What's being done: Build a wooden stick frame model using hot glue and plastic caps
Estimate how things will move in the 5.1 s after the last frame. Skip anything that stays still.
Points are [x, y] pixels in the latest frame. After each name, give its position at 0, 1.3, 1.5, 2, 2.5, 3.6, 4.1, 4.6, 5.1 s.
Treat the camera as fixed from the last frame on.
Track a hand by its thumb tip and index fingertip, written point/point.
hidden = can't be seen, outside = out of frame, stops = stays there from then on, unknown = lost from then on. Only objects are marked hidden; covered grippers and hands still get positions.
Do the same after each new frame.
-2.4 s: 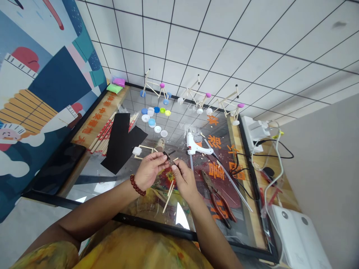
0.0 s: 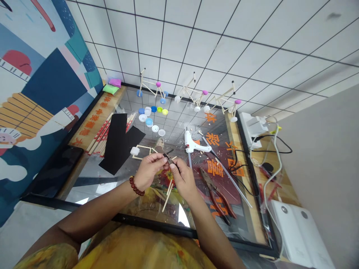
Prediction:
blue thread snips: [172, 163] [171, 162] [171, 162] [176, 163] [182, 165] [185, 163] [183, 164] [176, 162] [170, 160]
left hand: [170, 159]/[167, 161] [168, 158]/[167, 160] [168, 158]/[166, 160] [168, 157]/[168, 159] [170, 160]/[169, 163] [170, 161]/[169, 163] [172, 163]/[171, 170] [169, 158]/[167, 158] [167, 157]/[167, 157]
right hand: [171, 165]/[168, 166] [173, 164]/[170, 168] [172, 164]/[169, 168] [184, 158]/[181, 160] [174, 162]/[173, 164] [177, 160]/[178, 157] [173, 162]/[173, 167] [177, 163]/[174, 158] [173, 165]/[171, 161]

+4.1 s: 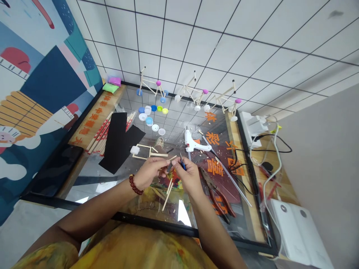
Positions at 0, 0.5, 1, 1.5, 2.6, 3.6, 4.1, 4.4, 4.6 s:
blue thread snips: [183, 163] [176, 161] [170, 159] [171, 161] [170, 160] [175, 160] [178, 161] [183, 155] hidden
left hand: [172, 162]/[171, 169] [169, 157]/[167, 157] [167, 156]/[167, 156] [168, 158]/[169, 157] [168, 157]/[167, 157] [167, 156]/[166, 156] [164, 152]/[165, 156] [165, 155]/[164, 157] [162, 152]/[160, 153]
right hand: [173, 161]/[173, 166] [177, 162]/[174, 157] [173, 164]/[171, 160] [173, 164]/[171, 162] [173, 163]/[171, 161] [173, 161]/[173, 159] [171, 161]/[171, 165] [179, 158]/[175, 159] [178, 159]/[176, 154]

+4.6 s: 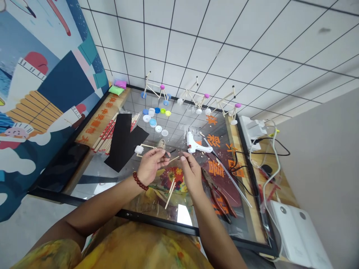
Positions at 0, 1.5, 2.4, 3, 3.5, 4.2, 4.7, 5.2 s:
wooden stick frame with white cap: [146, 151] [146, 151] [146, 151] [146, 151] [146, 151] [151, 151] [169, 168] [170, 172]
small black paper strip: [168, 155] [155, 168] [139, 182] [139, 182] [139, 182] [139, 182] hidden hidden
left hand: [167, 151]/[165, 152] [154, 176]/[157, 168] [148, 139]/[148, 139] [139, 139]/[143, 135] [145, 163]/[151, 142] [148, 159]/[157, 141] [168, 172]/[176, 170] [173, 170]/[175, 172]
right hand: [181, 159]/[179, 154] [179, 164]/[177, 164] [160, 191]/[161, 187] [186, 164]/[183, 161] [180, 166]/[177, 163] [171, 158]/[175, 145] [186, 163]/[184, 158] [181, 163]/[181, 162]

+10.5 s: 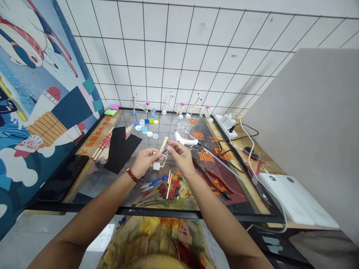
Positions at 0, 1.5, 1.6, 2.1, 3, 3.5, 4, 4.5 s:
wooden stick frame with white cap: [160, 157] [159, 160] [149, 149] [144, 150] [149, 157] [152, 160] [147, 163] [143, 163]
short wooden stick: [169, 177] [169, 177] [169, 177] [169, 177] [166, 164] [156, 139] [147, 143] [141, 142]
left hand: [163, 153]/[162, 155] [163, 153]/[161, 155] [152, 144]/[152, 145] [145, 143]/[145, 141] [153, 147]/[152, 147] [158, 150]/[159, 148] [153, 145]/[156, 145] [147, 140]/[148, 140]
right hand: [167, 148]/[166, 144] [173, 143]/[172, 146] [180, 140]/[176, 142] [172, 155]/[166, 152] [173, 160]/[170, 162] [164, 142]/[162, 142] [159, 145]/[156, 146] [160, 147]/[159, 142]

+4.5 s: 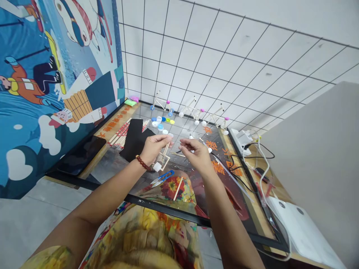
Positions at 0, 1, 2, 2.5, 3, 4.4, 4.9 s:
wooden stick frame with white cap: [163, 158] [157, 151] [169, 153] stops
red-handled pliers: [231, 196] [231, 196] [220, 187] [220, 185] [232, 186] stops
pair of wooden chopsticks: hidden hidden hidden hidden hidden [225, 217] [239, 215]
left hand: [173, 137]/[171, 137] [152, 131]/[152, 131] [144, 131]/[146, 130] [125, 132]/[117, 134] unknown
right hand: [181, 147]/[180, 141] [220, 183]/[216, 182] [216, 192]/[225, 188] [218, 191]/[226, 185] [255, 214]/[227, 184] [269, 208]/[253, 212] [292, 204]/[274, 209]

